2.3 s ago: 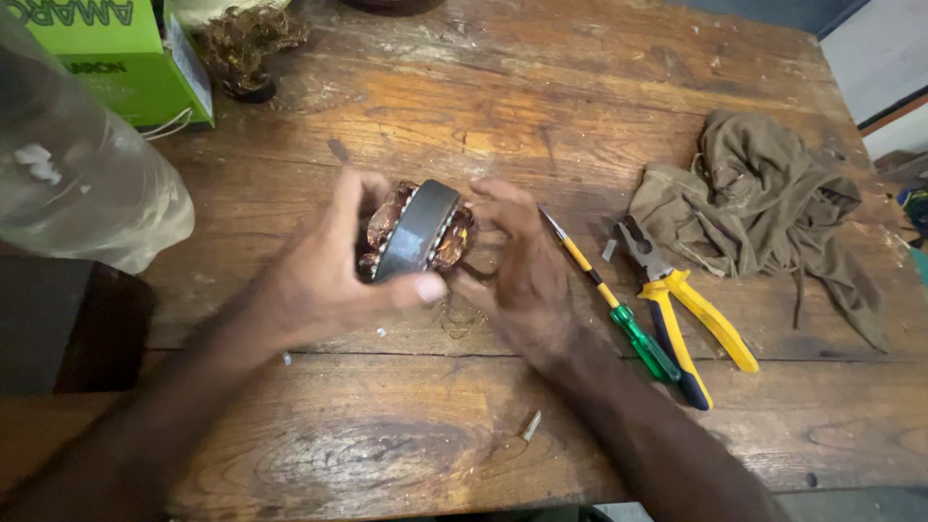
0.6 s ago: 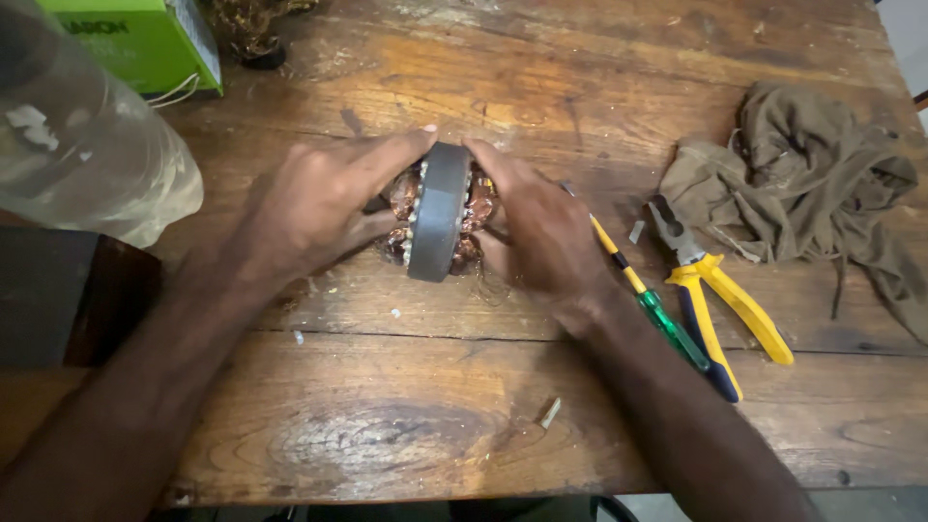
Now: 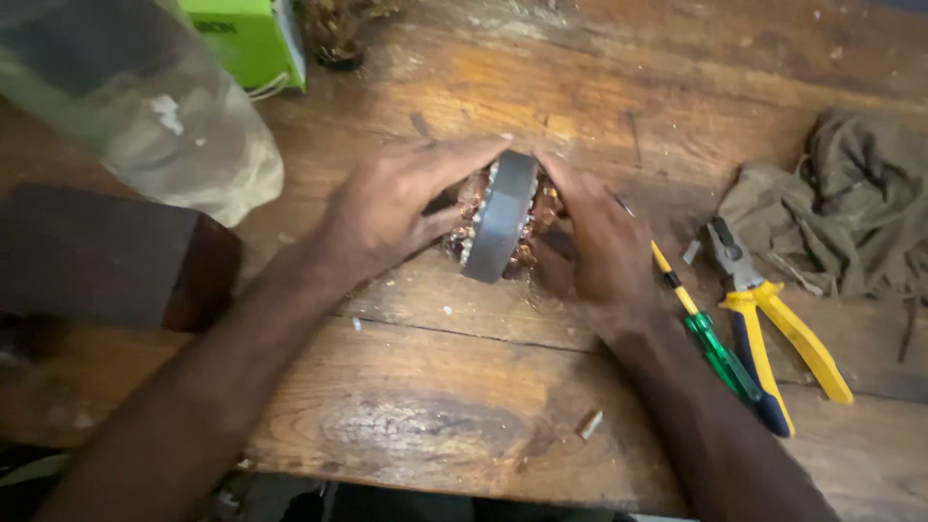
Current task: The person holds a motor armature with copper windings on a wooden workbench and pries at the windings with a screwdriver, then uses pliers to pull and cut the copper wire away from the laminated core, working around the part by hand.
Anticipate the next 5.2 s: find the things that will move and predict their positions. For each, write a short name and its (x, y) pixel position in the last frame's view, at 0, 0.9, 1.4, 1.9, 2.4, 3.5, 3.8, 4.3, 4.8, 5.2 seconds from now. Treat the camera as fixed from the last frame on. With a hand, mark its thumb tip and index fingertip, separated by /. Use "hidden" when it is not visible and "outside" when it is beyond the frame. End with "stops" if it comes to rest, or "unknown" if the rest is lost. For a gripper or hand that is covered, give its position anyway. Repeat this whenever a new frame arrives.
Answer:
left hand: (477, 215)/(503, 136) (468, 220)/(476, 205) (461, 211)/(463, 193) (488, 208)/(497, 160) (457, 171)/(463, 165) (466, 216)/(460, 181) (455, 198)/(454, 179) (450, 173)/(454, 157) (464, 222)/(446, 133) (504, 288)/(504, 163)
right hand: (533, 242)/(544, 151) (549, 223)/(545, 165) (548, 226)/(548, 174) (545, 224)/(548, 170) (544, 221)/(551, 169) (544, 225)/(540, 169) (544, 229)/(543, 169) (542, 225)/(546, 171) (567, 233)/(579, 166) (521, 258)/(535, 201)

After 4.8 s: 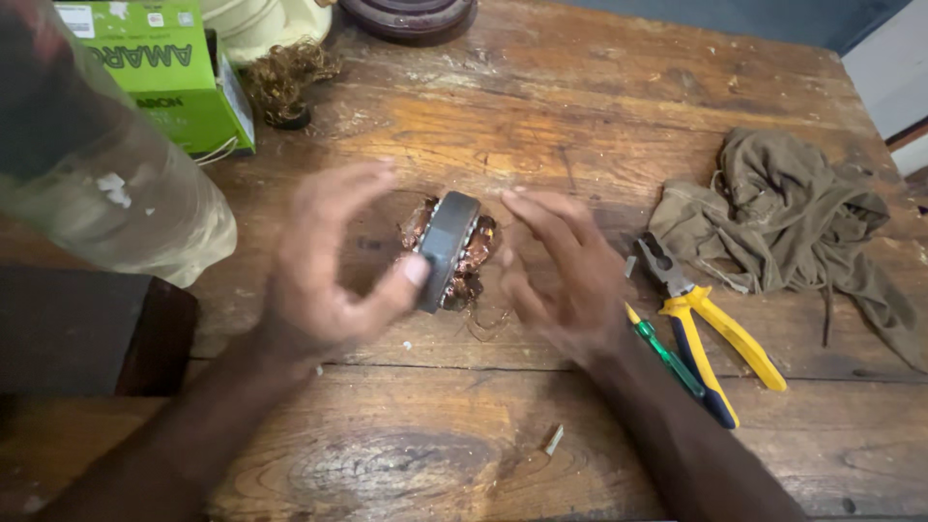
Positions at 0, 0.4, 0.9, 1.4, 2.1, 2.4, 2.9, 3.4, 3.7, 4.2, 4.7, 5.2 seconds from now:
left hand: (412, 260)/(386, 182) (461, 318)/(446, 203) (465, 319)/(448, 206) (459, 316)/(449, 206) (438, 307)/(451, 227) (453, 296)/(444, 230) (446, 289)/(443, 231) (443, 293)/(444, 232) (446, 291)/(446, 232) (461, 289)/(454, 236) (450, 295)/(447, 233) (448, 287)/(451, 229)
right hand: (512, 260)/(512, 200) (473, 287)/(476, 235) (476, 302)/(503, 314) (552, 223)/(562, 216) (499, 264)/(499, 217) (488, 273)/(495, 260) (502, 286)/(514, 296) (516, 276)/(530, 269) (517, 262)/(512, 255) (511, 263)/(518, 243) (476, 291)/(472, 268) (502, 260)/(507, 242)

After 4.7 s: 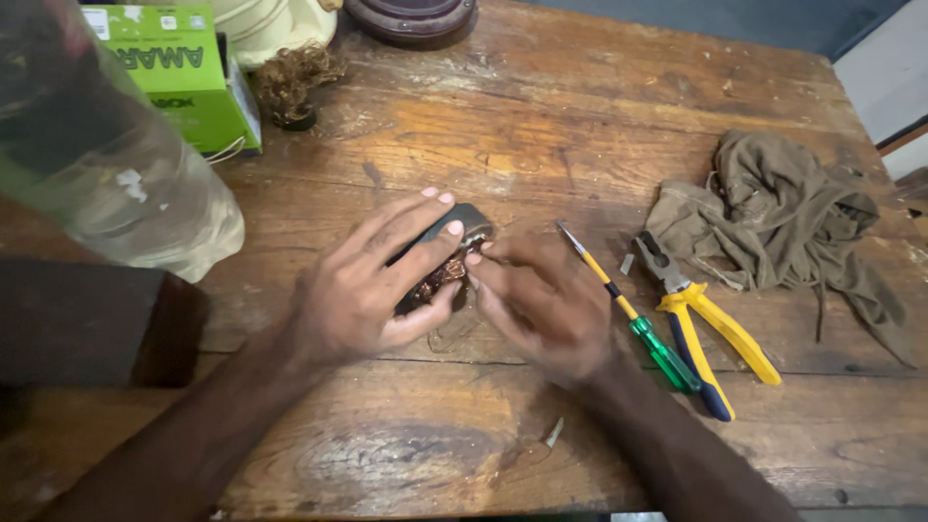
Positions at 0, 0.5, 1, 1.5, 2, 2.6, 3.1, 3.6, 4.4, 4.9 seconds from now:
left hand: (453, 291)/(450, 230) (451, 283)/(454, 226) (445, 288)/(463, 249) (456, 297)/(466, 276) (468, 288)/(466, 277) (473, 302)/(461, 259) (448, 274)/(457, 223) (455, 283)/(457, 224) (435, 291)/(450, 224) (439, 321)/(458, 215)
right hand: (478, 287)/(474, 264) (503, 257)/(509, 239) (486, 279)/(496, 255) (488, 283)/(496, 265) (509, 266)/(519, 250) (487, 288)/(501, 279) (497, 286)/(508, 271) (522, 262)/(527, 248) (513, 267)/(534, 273) (542, 259)/(551, 272)

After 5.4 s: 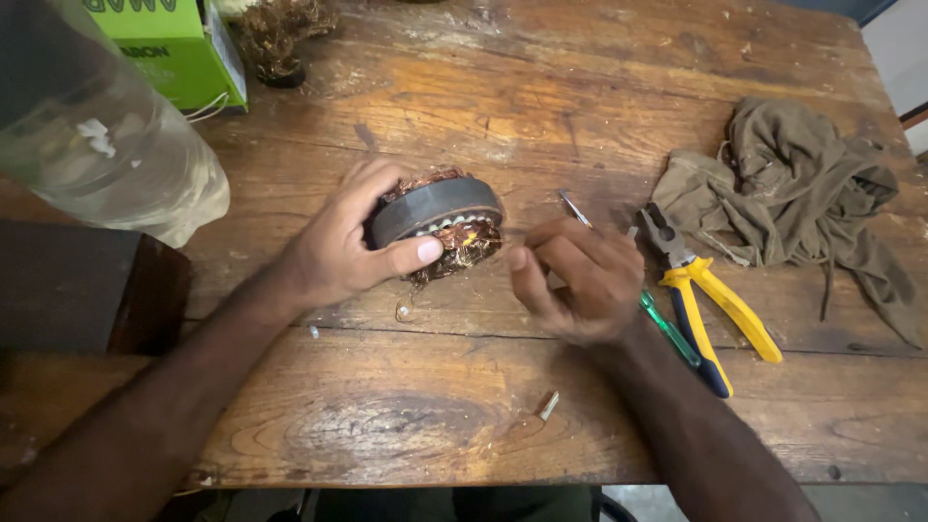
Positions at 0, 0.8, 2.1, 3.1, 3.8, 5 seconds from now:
motor core with copper windings: (436, 222) (444, 230) (453, 227) (446, 213) (425, 182) (417, 171)
green-handled screwdriver with yellow shaft: (631, 281) (631, 281) (536, 362) (514, 343) (504, 307) (495, 279)
left hand: (435, 256)/(425, 198) (452, 277)/(465, 195) (454, 295)/(492, 204) (446, 269)/(481, 179) (443, 248)/(425, 123) (447, 227)/(408, 107)
right hand: (516, 243)/(538, 266) (638, 312)/(660, 296) (556, 414)/(577, 379) (525, 382)/(540, 347) (513, 353)/(519, 296) (537, 352)/(509, 292)

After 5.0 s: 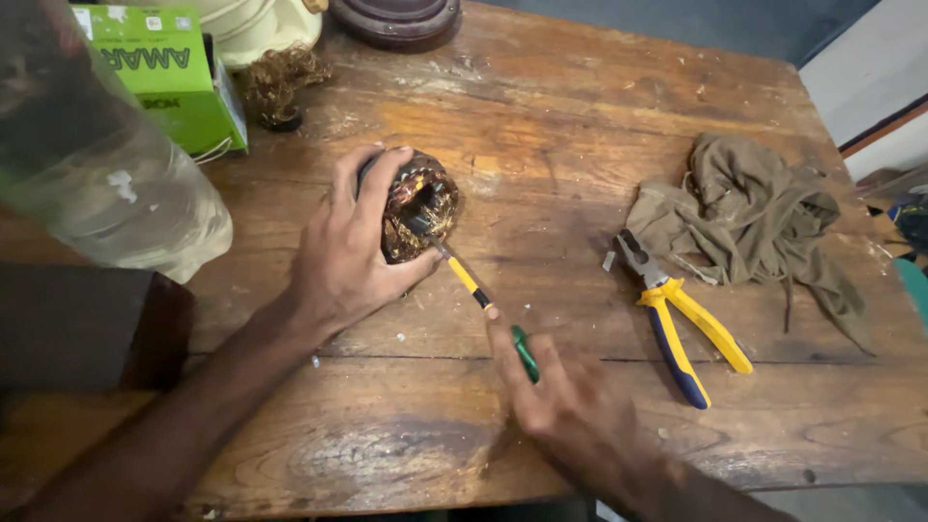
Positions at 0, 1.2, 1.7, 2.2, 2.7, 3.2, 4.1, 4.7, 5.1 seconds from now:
motor core with copper windings: (410, 206) (417, 215) (429, 219) (440, 224) (430, 221) (429, 221) (451, 245) (448, 246) (445, 252)
green-handled screwdriver with yellow shaft: (486, 304) (503, 287) (476, 316) (493, 306) (492, 312) (501, 306) (598, 349) (570, 315) (570, 315)
left hand: (438, 257)/(402, 149) (436, 263)/(422, 166) (440, 270)/(420, 154) (448, 270)/(447, 177) (437, 272)/(423, 163) (440, 271)/(421, 164) (463, 297)/(453, 189) (459, 295)/(450, 188) (443, 307)/(449, 196)
right hand: (528, 372)/(499, 317) (514, 316)/(512, 277) (474, 373)/(485, 342) (486, 334)/(485, 283) (496, 350)/(490, 297) (513, 346)/(513, 305) (615, 404)/(624, 362) (508, 366)/(512, 325) (459, 293)/(454, 272)

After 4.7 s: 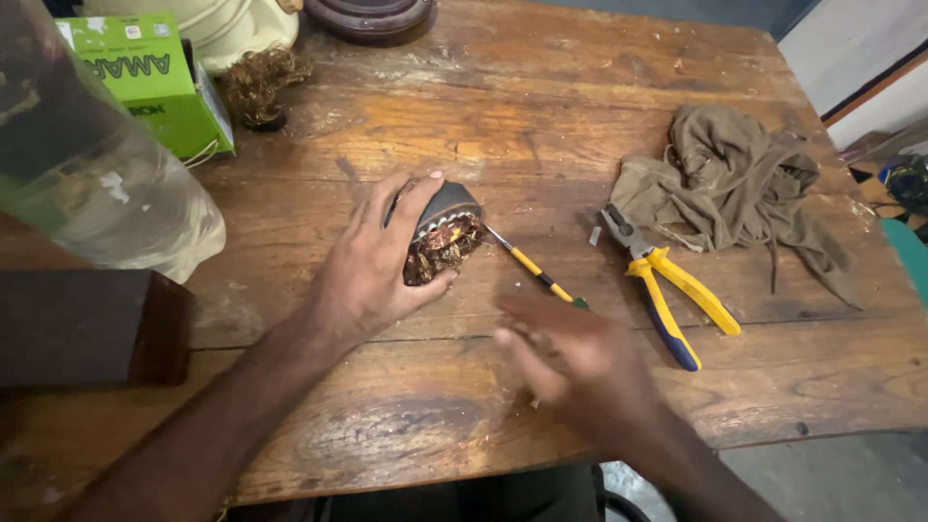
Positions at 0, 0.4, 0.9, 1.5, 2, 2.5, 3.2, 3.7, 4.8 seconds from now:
motor core with copper windings: (436, 231) (434, 237) (437, 236) (419, 236) (413, 242) (415, 236) (429, 237) (429, 229) (437, 227)
green-handled screwdriver with yellow shaft: (561, 293) (561, 293) (561, 293) (561, 293) (561, 293) (561, 291) (555, 362) (506, 327) (482, 297)
left hand: (451, 279)/(434, 173) (436, 292)/(433, 181) (439, 294)/(435, 180) (431, 269)/(414, 207) (411, 271)/(414, 250) (418, 254)/(420, 221) (449, 295)/(448, 207) (453, 286)/(453, 202) (453, 279)/(444, 181)
right hand: (502, 341)/(503, 302) (451, 277)/(445, 257) (452, 275)/(456, 270) (474, 275)/(464, 245) (458, 284)/(453, 265) (585, 309)/(596, 286) (594, 407)/(594, 365) (532, 376)/(540, 336) (469, 331)/(495, 303)

